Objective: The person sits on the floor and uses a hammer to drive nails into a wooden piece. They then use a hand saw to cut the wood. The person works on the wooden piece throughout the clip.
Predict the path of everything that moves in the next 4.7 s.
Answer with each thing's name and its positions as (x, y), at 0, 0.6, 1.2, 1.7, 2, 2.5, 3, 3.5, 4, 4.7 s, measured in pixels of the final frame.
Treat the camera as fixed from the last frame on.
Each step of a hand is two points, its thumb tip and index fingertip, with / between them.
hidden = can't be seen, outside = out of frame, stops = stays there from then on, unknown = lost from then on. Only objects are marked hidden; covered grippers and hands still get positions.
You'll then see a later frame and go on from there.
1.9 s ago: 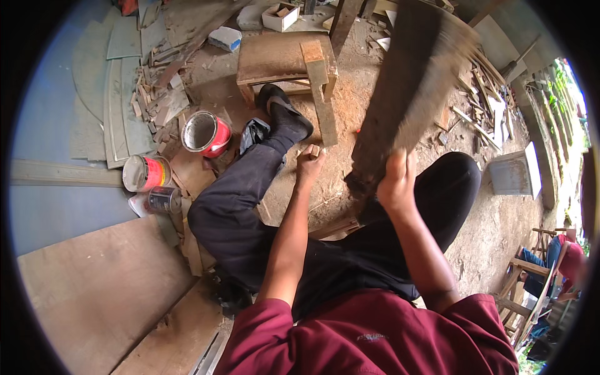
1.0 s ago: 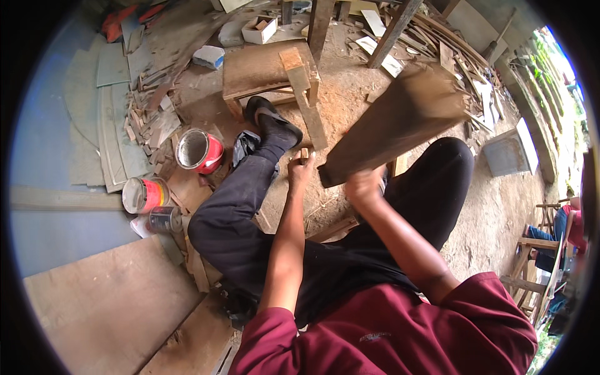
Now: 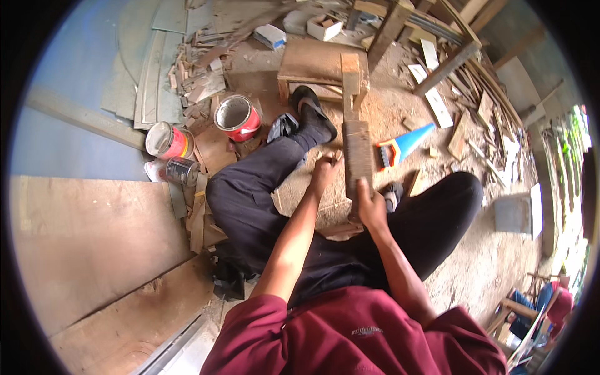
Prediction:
claw hammer with wooden handle: (336, 157) (306, 147) (334, 150) (346, 146) (316, 153) (311, 170) (313, 173) (331, 191) (336, 181) (328, 150)
dark wooden block: (357, 167) (388, 163) (395, 157) (390, 161) (405, 158) (403, 155) (401, 155) (382, 161) (376, 154) (382, 160)
left hand: (347, 156)/(340, 159) (249, 118)/(267, 130) (267, 107)/(290, 122) (280, 95)/(305, 116) (263, 121)/(285, 129) (291, 141)/(298, 148) (302, 148)/(306, 150) (329, 171)/(334, 169) (330, 173)/(340, 173) (345, 147)/(340, 147)
right hand: (365, 181)/(365, 192) (395, 169)/(377, 175) (404, 168)/(379, 167) (400, 167)/(376, 168) (414, 171)/(389, 171) (414, 168)/(387, 167) (412, 167)/(383, 165) (379, 169)/(363, 173) (370, 161)/(362, 165) (363, 195)/(373, 178)

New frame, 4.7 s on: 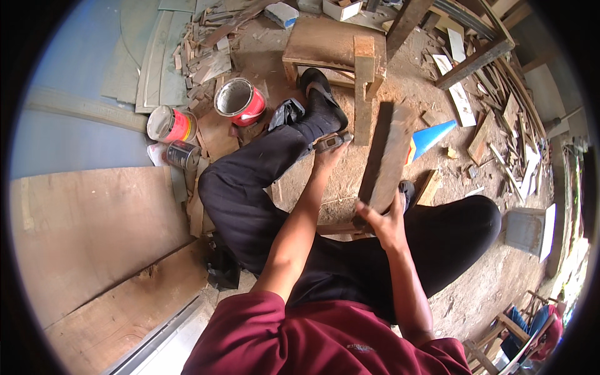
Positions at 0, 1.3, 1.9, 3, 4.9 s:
claw hammer with wooden handle: (330, 143) (349, 160) (343, 145) stops
dark wooden block: (385, 164) (432, 129) (363, 130) (493, 71) (405, 194)
left hand: (348, 141)/(344, 140) (357, 159)/(353, 160) (350, 146)/(349, 145) (352, 141)/(349, 143) (359, 146)/(355, 146)
right hand: (359, 204)/(374, 183) (367, 190)/(386, 168) (354, 186)/(367, 170) (444, 129)/(443, 116) (378, 227)/(381, 214)

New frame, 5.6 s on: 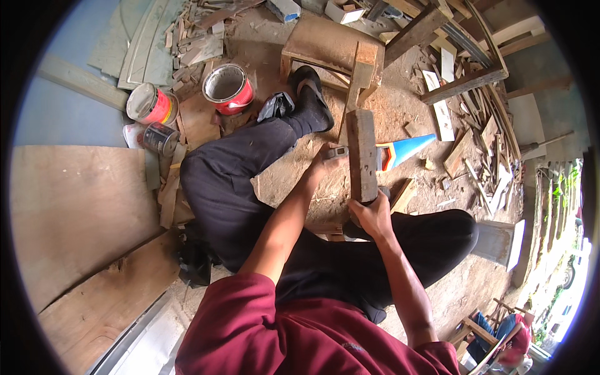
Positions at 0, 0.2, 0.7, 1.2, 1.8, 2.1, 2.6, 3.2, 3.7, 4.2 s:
claw hammer with wooden handle: (337, 153) (343, 157) (351, 166) (350, 152) (353, 157) (358, 157) (360, 161) (358, 158) (359, 168) (345, 168)
dark wooden block: (362, 159) (483, 159) (416, 147) (503, 241) (368, 170) (523, 240) (461, 206) (374, 176) (380, 184) (378, 175)
left hand: (356, 159)/(351, 161) (351, 162)/(351, 161) (358, 172)/(353, 172) (358, 159)/(354, 160) (361, 160)/(358, 161) (362, 159)/(355, 163) (363, 163)/(356, 166) (362, 163)/(356, 164) (359, 171)/(353, 172) (362, 172)/(362, 169)
right hand: (359, 199)/(365, 194) (402, 182)/(406, 171) (369, 189)/(372, 189) (404, 203)/(424, 178) (354, 204)/(359, 197) (469, 216)/(478, 185) (383, 197)/(391, 190) (371, 209)/(382, 197) (373, 205)/(383, 198) (371, 211)/(378, 201)

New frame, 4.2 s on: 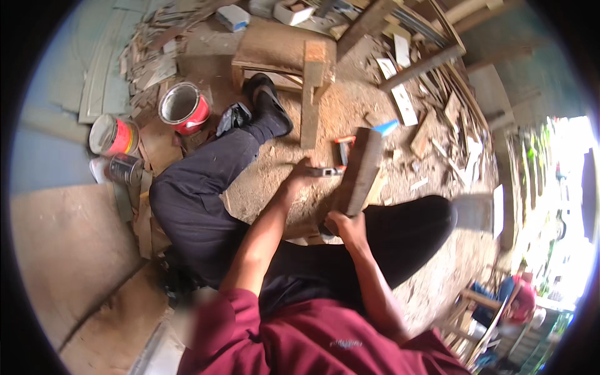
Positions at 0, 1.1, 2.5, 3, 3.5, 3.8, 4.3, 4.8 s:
claw hammer with wooden handle: (324, 172) (332, 204) (324, 203) (324, 201) (327, 201) (333, 203) (314, 195) (310, 176)
dark wooden block: (357, 175) (414, 136) (419, 153) (418, 152) (398, 149) (394, 152) (397, 152) (393, 146)
left hand: (342, 174)/(341, 171) (360, 172)/(358, 176) (331, 155)/(351, 166) (334, 160)/(345, 165) (349, 172)/(349, 174) (342, 165)/(349, 171) (324, 148)/(337, 156) (319, 130)/(337, 135)
right hand: (354, 211)/(360, 201) (380, 169)/(373, 148) (395, 171)/(378, 149) (394, 170)/(377, 150) (382, 163)/(367, 159) (383, 162)/(369, 161) (380, 164)/(365, 160) (374, 165)/(357, 156)

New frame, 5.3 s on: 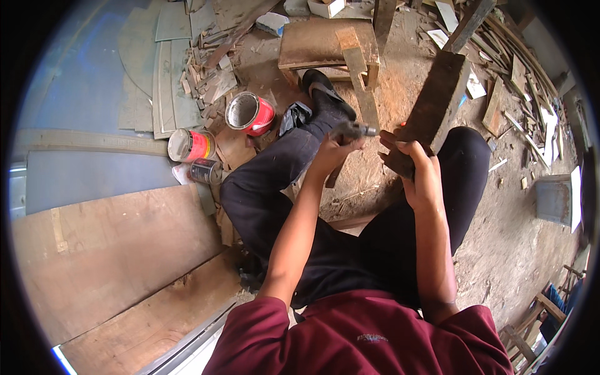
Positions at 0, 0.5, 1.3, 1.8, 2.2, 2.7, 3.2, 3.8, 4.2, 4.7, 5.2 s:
claw hammer with wooden handle: (345, 142) (355, 144) (360, 185) (356, 172) (353, 142) (370, 140) (378, 140) (380, 139) (385, 138) (379, 141) (370, 145)
dark wooden block: (429, 111) (436, 124) (439, 153) (436, 153) (395, 154) (387, 144) (395, 146) (469, 96) (403, 141) (396, 139) (380, 150)
left hand: (361, 144)/(363, 129) (362, 145)/(358, 133) (371, 187)/(365, 179) (368, 173)/(365, 160) (367, 138)/(368, 139) (386, 137)/(383, 142) (391, 137)/(388, 137) (393, 140)/(387, 143) (392, 138)/(390, 137) (388, 140)/(384, 138) (373, 145)/(372, 143)
right hand: (403, 142)/(395, 133) (400, 169)/(400, 162) (409, 184)/(410, 175) (405, 187)/(404, 178) (374, 206)/(378, 199) (379, 192)/(384, 185) (384, 187)/(386, 186) (416, 159)/(421, 159) (386, 180)/(393, 174) (387, 184)/(389, 186) (374, 187)/(375, 180)

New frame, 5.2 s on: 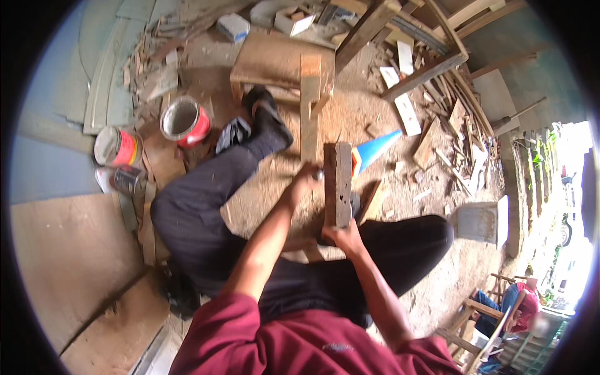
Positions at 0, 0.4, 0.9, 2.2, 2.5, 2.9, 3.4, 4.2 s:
claw hammer with wooden handle: (318, 174) (329, 180) (330, 173) (311, 178) (315, 175) (318, 177) (323, 150) (322, 173)
dark wooden block: (337, 186) (359, 191) (421, 241) (355, 191) (356, 194) (354, 202) (388, 193) (387, 203)
left hand: (321, 175)/(320, 173) (341, 181)/(336, 182) (338, 178)/(335, 177) (329, 158)/(314, 156) (332, 152)/(325, 149) (317, 134)/(339, 136) (337, 155)/(335, 144) (330, 177)/(329, 170)
right hand: (326, 219)/(327, 213) (337, 226)/(341, 217) (376, 228)/(393, 208) (323, 225)/(318, 220) (325, 230)/(315, 218) (341, 232)/(322, 226) (344, 218)/(344, 208) (337, 231)/(343, 225)

